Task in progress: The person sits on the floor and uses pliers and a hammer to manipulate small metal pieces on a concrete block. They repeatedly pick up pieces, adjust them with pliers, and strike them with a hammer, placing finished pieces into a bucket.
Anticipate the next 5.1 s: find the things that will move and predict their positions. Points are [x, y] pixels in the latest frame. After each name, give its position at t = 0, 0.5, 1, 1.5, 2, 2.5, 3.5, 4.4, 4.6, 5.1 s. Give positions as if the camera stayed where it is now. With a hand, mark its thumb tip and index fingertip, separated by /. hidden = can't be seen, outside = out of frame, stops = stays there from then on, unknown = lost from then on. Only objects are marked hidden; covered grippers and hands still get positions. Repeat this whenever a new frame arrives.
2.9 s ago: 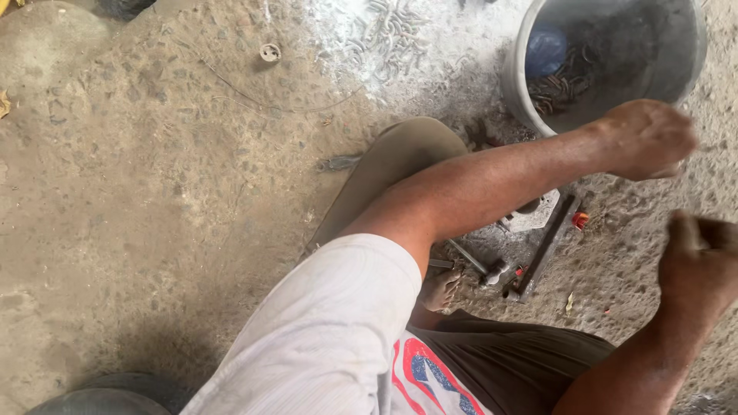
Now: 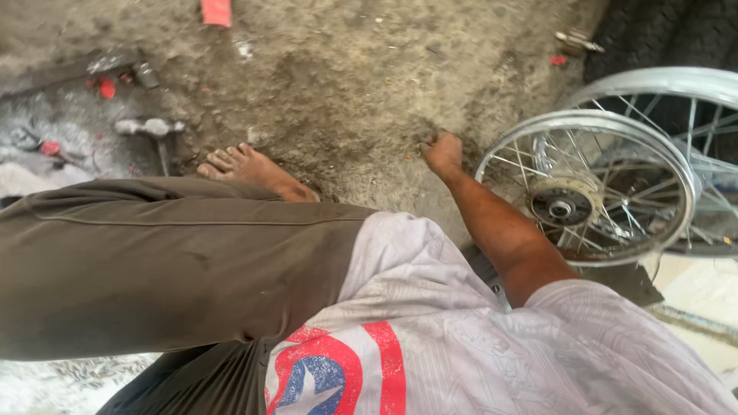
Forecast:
low wooden stool with metal legs: hidden hidden hidden [322, 225] [337, 244] [329, 233] hidden hidden hidden hidden
right hand: [416, 143]/[429, 143] [430, 84]/[430, 76] [481, 61]/[505, 37] [330, 76]/[327, 51] [349, 117]/[348, 98] [379, 147]/[373, 130] outside outside outside outside

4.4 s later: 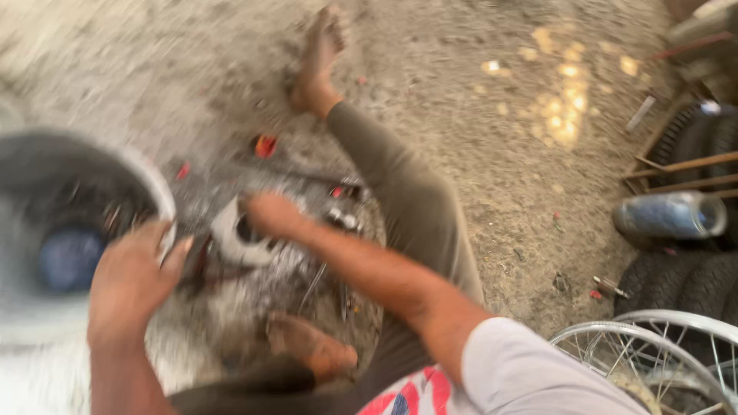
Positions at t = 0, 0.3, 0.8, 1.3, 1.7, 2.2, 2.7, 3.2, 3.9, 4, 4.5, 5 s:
red-handled pliers: [210, 265] [210, 265] [210, 265] [210, 265] [210, 265] [210, 265] [210, 265] hidden hidden hidden [251, 282] [251, 206]
small metal tube piece: hidden [245, 191] [223, 206] [248, 209] hidden hidden hidden hidden [134, 204] [135, 201] [144, 196] [202, 200]
left hand: [191, 238]/[170, 218] [207, 227]/[197, 206] [230, 211]/[221, 203] [245, 217]/[239, 210] [217, 208]/[197, 194] [181, 208]/[161, 213] unknown
right hand: [251, 219]/[242, 211] [259, 195]/[257, 183] [264, 205]/[262, 197] [267, 210]/[263, 201] [261, 216]/[259, 205] [260, 235]/[263, 232] [255, 237]/[253, 233] [224, 221]/[229, 219] [230, 286]/[214, 272] [229, 284]/[220, 272] [249, 296]/[263, 289] [256, 228]/[271, 224]

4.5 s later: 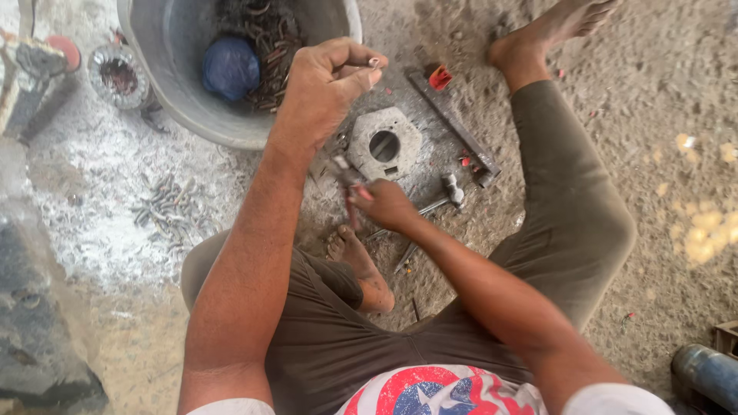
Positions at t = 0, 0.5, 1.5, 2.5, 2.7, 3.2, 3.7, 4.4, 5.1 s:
red-handled pliers: [352, 190] [437, 131] [425, 132] [424, 127] [424, 126] [447, 132] [411, 144] [405, 143] [404, 147]
small metal tube piece: [374, 62] [409, 99] [394, 101] [387, 99] [390, 93] [374, 59] [387, 79] stops
left hand: [376, 77]/[379, 66] [407, 105]/[404, 94] [398, 106]/[392, 97] [398, 105]/[390, 98] [395, 103]/[386, 96] [385, 70]/[388, 69] [391, 73]/[386, 77] [395, 81]/[387, 84] [394, 83]/[389, 87]
right hand: [350, 202]/[361, 204] [438, 156]/[457, 162] [437, 155]/[454, 164] [437, 155]/[454, 164] [436, 149]/[452, 163] [430, 163]/[444, 171] [407, 181]/[415, 173] [402, 177]/[417, 184] [401, 179]/[406, 185]

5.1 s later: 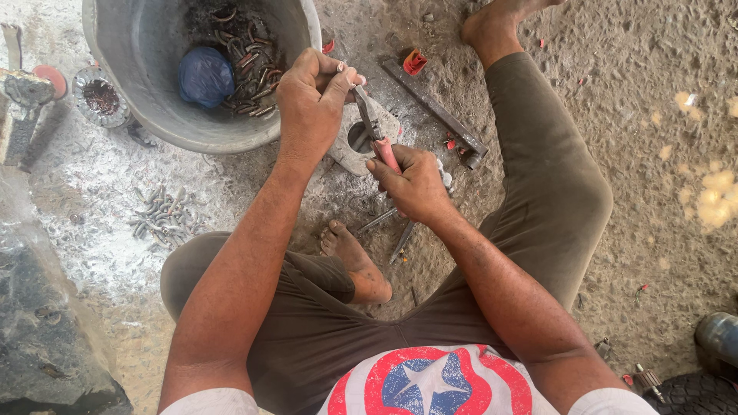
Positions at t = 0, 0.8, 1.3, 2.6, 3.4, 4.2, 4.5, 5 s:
red-handled pliers: [376, 134] [371, 139] [378, 135] [375, 134] [388, 128] [375, 150] [347, 227] [356, 220]
ball-peen hammer: [385, 216] [385, 216] [385, 216] [385, 216] [385, 216] [385, 216] [385, 216] [374, 179]
small metal tube piece: [343, 69] [319, 54] [342, 61] [337, 66] [348, 69] [317, 70] hidden hidden
left hand: [347, 68]/[343, 73] [323, 51]/[323, 56] [349, 63]/[344, 68] [342, 63]/[337, 64] [350, 80]/[346, 65] [336, 76]/[330, 73] [342, 120]/[345, 116] [340, 114]/[341, 110]
right hand: [370, 165]/[378, 171] [368, 172]/[377, 178] [370, 165]/[387, 173] [370, 169]/[379, 170] [381, 164]/[386, 154] [367, 182]/[380, 181] [356, 224]/[375, 225] [412, 185]/[415, 190]

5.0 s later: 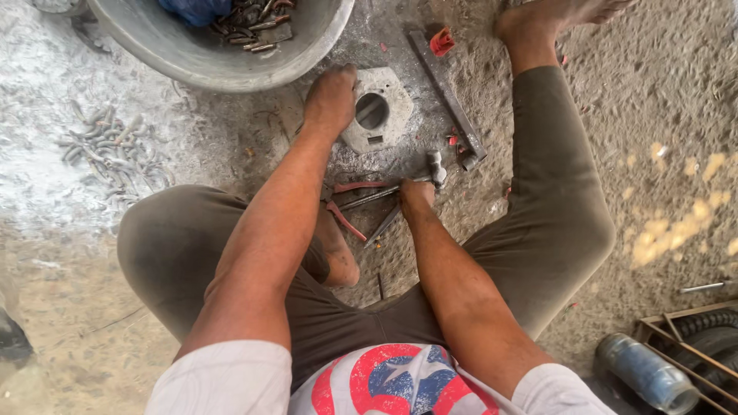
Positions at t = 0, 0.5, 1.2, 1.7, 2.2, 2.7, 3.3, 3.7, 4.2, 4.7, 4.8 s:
ball-peen hammer: [408, 184] [424, 111] [362, 99] [377, 101] [391, 99] [393, 101] [402, 104] [399, 104] [416, 115] [414, 158] [414, 163]
left hand: [352, 80]/[353, 75] [347, 81]/[355, 78] [343, 89]/[358, 83] [345, 86]/[358, 81] [351, 87]/[355, 83] [352, 81]/[353, 77] [349, 77]/[344, 77] [345, 77]/[343, 67] [355, 72]/[350, 69] [400, 95]/[404, 86] [406, 102]/[407, 96]
right hand: [402, 173]/[404, 179] [417, 130]/[421, 131] [380, 112]/[378, 132] [380, 114]/[375, 132] [386, 106]/[379, 129] [386, 107]/[379, 132] [391, 106]/[382, 133] [387, 108]/[381, 136] [406, 120]/[398, 135] [406, 95]/[404, 89] [410, 92]/[407, 84]

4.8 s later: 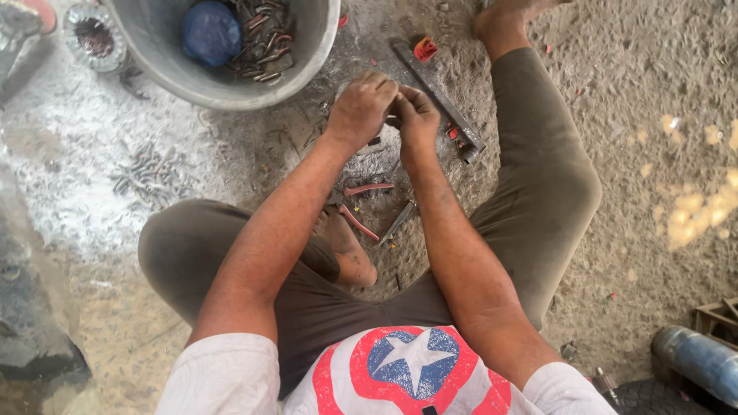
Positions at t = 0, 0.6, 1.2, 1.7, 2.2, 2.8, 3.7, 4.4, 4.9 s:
ball-peen hammer: [387, 129] [371, 175] stops
small metal tube piece: [395, 95] hidden hidden hidden hidden hidden [359, 39] [365, 32] [373, 40]
left hand: [390, 96]/[391, 91] [362, 71]/[350, 50] [368, 44]/[357, 17] [362, 46]/[350, 25] [358, 45]/[341, 23] [354, 50]/[343, 31] [354, 58]/[353, 33] [367, 48]/[368, 20] [367, 38]/[366, 10]
right hand: [395, 90]/[393, 83] [369, 105]/[373, 103] [371, 120]/[371, 117] [371, 117]/[372, 114] [367, 115]/[372, 114] [364, 113]/[367, 109] [366, 55]/[372, 51] [385, 43]/[386, 32] [381, 37]/[384, 36]

